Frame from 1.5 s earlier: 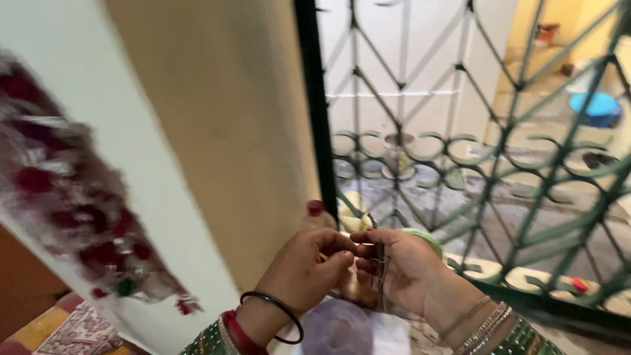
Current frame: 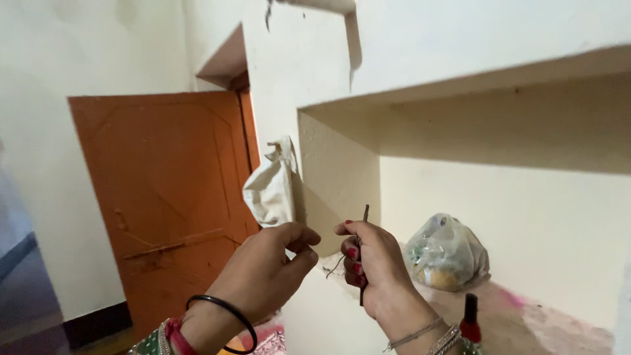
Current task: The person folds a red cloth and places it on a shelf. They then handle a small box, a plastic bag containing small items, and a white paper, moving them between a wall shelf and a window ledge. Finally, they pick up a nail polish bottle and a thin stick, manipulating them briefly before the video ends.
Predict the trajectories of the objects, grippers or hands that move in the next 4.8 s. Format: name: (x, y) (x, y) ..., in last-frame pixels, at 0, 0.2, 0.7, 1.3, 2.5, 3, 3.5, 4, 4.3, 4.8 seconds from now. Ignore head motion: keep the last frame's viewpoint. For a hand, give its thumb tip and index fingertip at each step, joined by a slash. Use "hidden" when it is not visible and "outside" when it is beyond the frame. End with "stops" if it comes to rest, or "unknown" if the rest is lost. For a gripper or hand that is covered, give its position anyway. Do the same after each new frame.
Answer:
thin dark stick: (364, 254) (377, 242) (450, 221) (450, 228) (203, 185) (206, 169) (238, 164) (288, 160) (315, 155) (367, 155)
left hand: (317, 251)/(314, 236) (327, 239)/(327, 229) (372, 223)/(375, 221) (402, 222)/(409, 223) (186, 179)/(194, 183) (191, 160)/(193, 159) (230, 155)/(233, 155) (281, 153)/(284, 156) (309, 155)/(311, 155) (360, 152)/(364, 153)
right hand: (350, 224)/(342, 233) (362, 222)/(354, 227) (435, 202)/(426, 206) (437, 205)/(425, 210) (202, 170)/(195, 175) (205, 158)/(201, 159) (243, 158)/(237, 157) (295, 154)/(290, 154) (323, 149)/(317, 150) (375, 152)/(369, 153)

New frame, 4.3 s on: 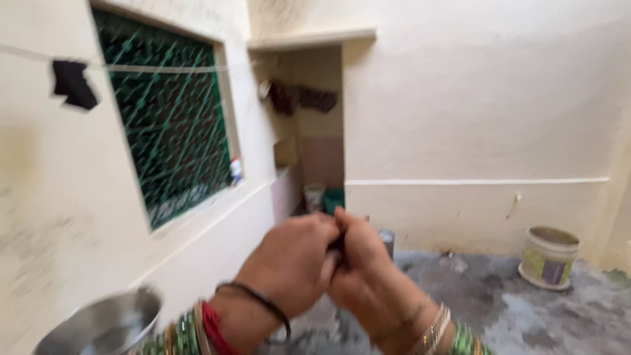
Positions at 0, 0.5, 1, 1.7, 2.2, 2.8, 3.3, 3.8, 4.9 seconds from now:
thin dark stick: (337, 243) (422, 195) (517, 169) outside outside outside outside outside outside
left hand: (337, 258)/(334, 252) (416, 193)/(420, 192) (507, 172)/(510, 171) outside outside outside outside outside outside
right hand: (335, 208)/(315, 215) (424, 184)/(411, 187) (520, 161)/(510, 164) outside outside outside outside outside outside

